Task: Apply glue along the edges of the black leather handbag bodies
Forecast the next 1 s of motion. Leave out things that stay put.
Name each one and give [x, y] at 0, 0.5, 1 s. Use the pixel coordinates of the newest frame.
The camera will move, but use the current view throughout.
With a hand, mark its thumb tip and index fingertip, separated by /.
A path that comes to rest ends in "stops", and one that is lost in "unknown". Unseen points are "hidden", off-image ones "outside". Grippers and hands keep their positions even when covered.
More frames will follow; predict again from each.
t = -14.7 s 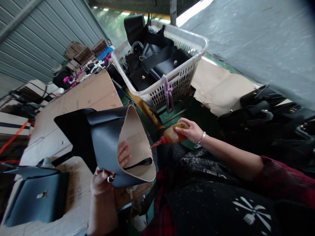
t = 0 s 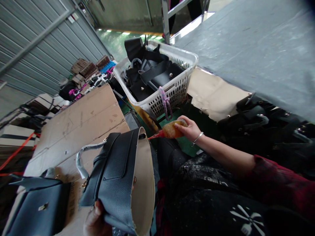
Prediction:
glue squeeze bottle with red nozzle: [170, 130] [170, 138] [170, 138]
right hand: [173, 125]/[177, 124] [172, 132]/[176, 132] [172, 133]/[177, 132]

